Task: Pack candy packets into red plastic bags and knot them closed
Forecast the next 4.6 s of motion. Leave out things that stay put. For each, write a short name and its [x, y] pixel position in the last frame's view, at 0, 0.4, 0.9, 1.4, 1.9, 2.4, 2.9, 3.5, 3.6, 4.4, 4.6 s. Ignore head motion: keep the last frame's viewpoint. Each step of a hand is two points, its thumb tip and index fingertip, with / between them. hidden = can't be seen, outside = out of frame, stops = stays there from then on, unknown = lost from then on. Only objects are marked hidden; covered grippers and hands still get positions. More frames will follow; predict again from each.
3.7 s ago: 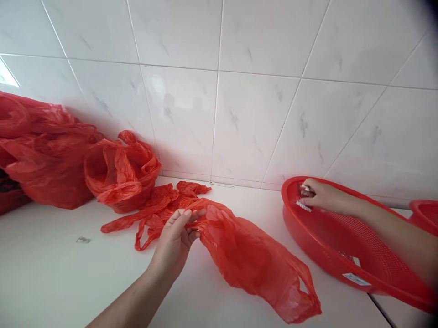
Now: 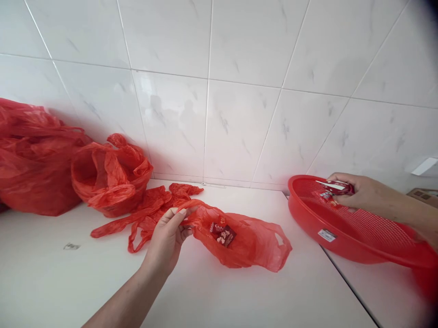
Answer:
red plastic bag: [236, 239] [223, 242] [232, 240] [234, 231] [240, 231] [238, 247] [236, 251] [234, 247] [232, 243] [228, 246] [228, 245]
red plastic colander basket: [356, 223] [389, 276] stops
handful of red and white candy packets: [334, 190] [236, 237] [223, 239] hidden hidden hidden hidden hidden hidden hidden hidden
left hand: [188, 209]/[184, 216] [195, 216]/[186, 221] [191, 217]/[183, 221] [199, 177]/[196, 181] [199, 166]/[195, 173] [257, 191]/[247, 186] [233, 230]/[235, 214] [218, 216]/[219, 225] [211, 212]/[211, 218] [215, 213]/[212, 221] [220, 216]/[217, 225]
right hand: [334, 199]/[331, 192] [252, 246]/[242, 243] [261, 211]/[259, 200] [284, 214]/[284, 222] [303, 192]/[299, 195] [231, 211]/[225, 207] [229, 205]/[233, 223] [231, 206]/[229, 228] [232, 215]/[230, 227] [232, 219]/[225, 215] [239, 214]/[230, 210]

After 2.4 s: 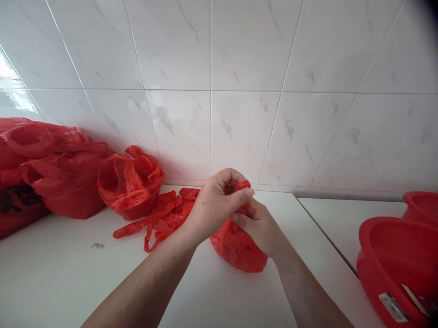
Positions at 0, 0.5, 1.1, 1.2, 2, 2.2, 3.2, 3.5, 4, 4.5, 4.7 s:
red plastic bag: [240, 242] [241, 249] [239, 246] [237, 241] [234, 245] [234, 245] [234, 245] [232, 239] [234, 224] [232, 225] [229, 227]
left hand: [254, 190]/[246, 186] [237, 229]/[239, 214] [223, 217]/[224, 225] [216, 212]/[216, 218] [220, 214]/[218, 221] [225, 216]/[223, 225] [224, 216]/[223, 224] [211, 210]/[211, 213] [203, 211]/[205, 211] [237, 244]/[230, 209] [235, 232]/[231, 217]
right hand: [233, 210]/[228, 207] [233, 205]/[237, 223] [234, 207]/[233, 228] [235, 215]/[234, 227] [237, 220]/[231, 216] [244, 215]/[236, 211] [238, 216]/[231, 209] [248, 206]/[242, 201] [266, 208]/[265, 203] [229, 240]/[228, 215] [228, 232]/[227, 227]

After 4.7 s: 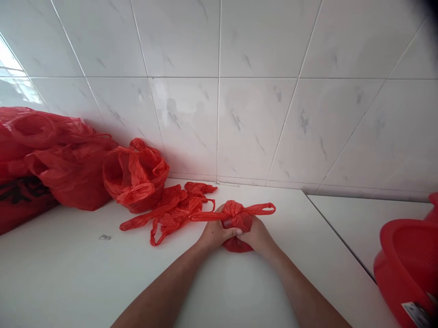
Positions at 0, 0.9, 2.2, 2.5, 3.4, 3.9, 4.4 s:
red plastic bag: [237, 224] [241, 232] [250, 247] [248, 248] [244, 244] [247, 239] [251, 243]
left hand: [243, 229]/[239, 214] [233, 222]/[230, 206] [250, 242]/[248, 225] [238, 227]/[243, 229] [239, 232]/[240, 237] [244, 243]/[247, 250] [250, 252]/[254, 237]
right hand: [235, 229]/[234, 223] [255, 219]/[249, 207] [244, 231]/[243, 232] [253, 220]/[247, 226] [246, 230]/[240, 229] [251, 226]/[254, 223] [262, 215]/[261, 222]

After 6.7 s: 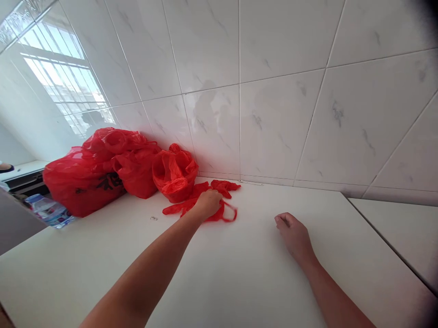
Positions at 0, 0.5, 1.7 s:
red plastic bag: [214, 208] [243, 202] [274, 249]
left hand: [224, 203]/[223, 199] [239, 184]/[236, 189] [247, 224]/[249, 213]
right hand: [277, 218]/[277, 224] [254, 220]/[261, 213] [316, 217]/[301, 205]

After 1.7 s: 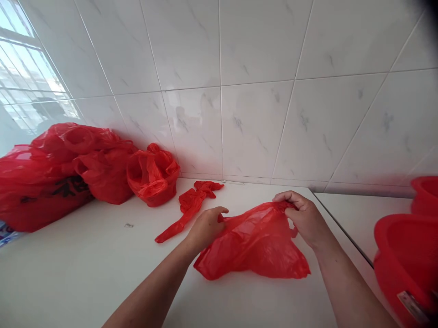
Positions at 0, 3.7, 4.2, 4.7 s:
red plastic bag: [253, 244] [246, 231] stops
left hand: [229, 223]/[230, 212] [218, 227]/[214, 218] stops

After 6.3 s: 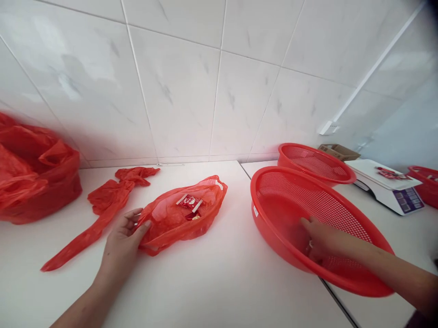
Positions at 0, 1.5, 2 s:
handful of red candy packets: [310, 247] [181, 221] [181, 221]
right hand: [313, 247]/[305, 236] [257, 230]/[250, 206] unknown

